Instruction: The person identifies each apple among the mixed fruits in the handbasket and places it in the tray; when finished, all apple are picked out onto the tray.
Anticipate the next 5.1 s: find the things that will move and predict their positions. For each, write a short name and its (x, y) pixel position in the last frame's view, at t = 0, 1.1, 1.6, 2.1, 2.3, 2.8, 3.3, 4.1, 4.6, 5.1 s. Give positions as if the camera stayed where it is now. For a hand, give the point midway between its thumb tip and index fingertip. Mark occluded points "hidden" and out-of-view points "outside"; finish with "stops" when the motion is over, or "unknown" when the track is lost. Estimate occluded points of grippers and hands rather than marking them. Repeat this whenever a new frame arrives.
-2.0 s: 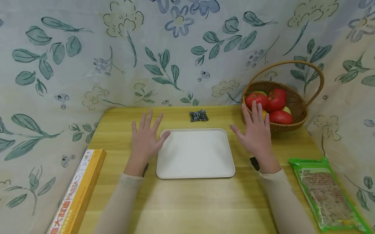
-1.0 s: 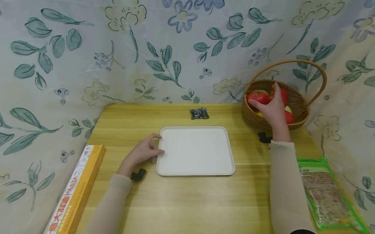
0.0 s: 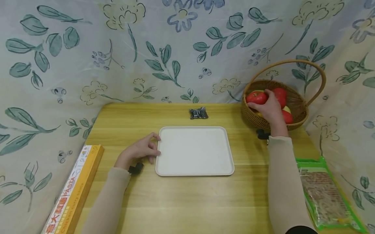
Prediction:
red apple: (257, 98) (259, 97) (250, 98) (202, 119) (187, 125) (172, 131) (171, 133) stops
right hand: (262, 95) (266, 93) (257, 94) (207, 116) (191, 122) (175, 129) (174, 132) (239, 106) (284, 103) (286, 106)

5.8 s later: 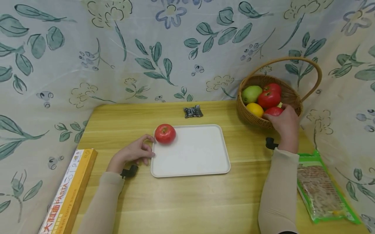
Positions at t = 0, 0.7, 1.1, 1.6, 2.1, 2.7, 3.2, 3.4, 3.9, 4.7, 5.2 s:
red apple: (273, 112) (274, 111) (277, 108) (263, 100) (241, 98) (208, 115) (194, 127) (196, 129) (196, 130) (202, 128) (202, 128)
right hand: (279, 109) (280, 106) (284, 101) (273, 93) (249, 93) (211, 109) (197, 124) (195, 126) (195, 127) (203, 126) (204, 125)

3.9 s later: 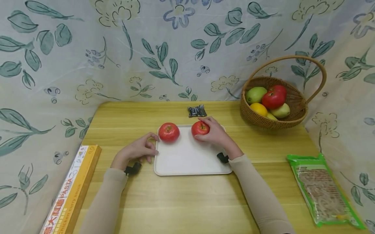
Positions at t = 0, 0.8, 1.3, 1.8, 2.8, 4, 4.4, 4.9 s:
right hand: (200, 127) (207, 126) (208, 126) (237, 105) (282, 87) (279, 96) (280, 96) (286, 89)

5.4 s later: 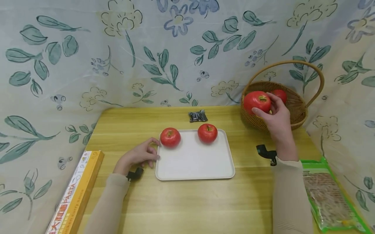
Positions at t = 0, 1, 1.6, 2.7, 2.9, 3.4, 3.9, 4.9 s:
red apple: (257, 103) (181, 150) (174, 164) stops
right hand: (263, 101) (183, 149) (175, 162) (192, 143) (223, 120) (283, 77) (287, 76) (282, 89)

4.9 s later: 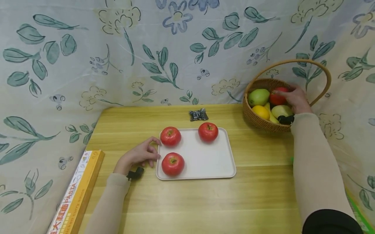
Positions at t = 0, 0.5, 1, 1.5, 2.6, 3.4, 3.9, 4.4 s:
red apple: (279, 96) (280, 96) (279, 96) (280, 96) (269, 85) (224, 132) (210, 156) hidden
right hand: (283, 86) (285, 90) (286, 91) (287, 90) (277, 79) (231, 127) (214, 152) unknown

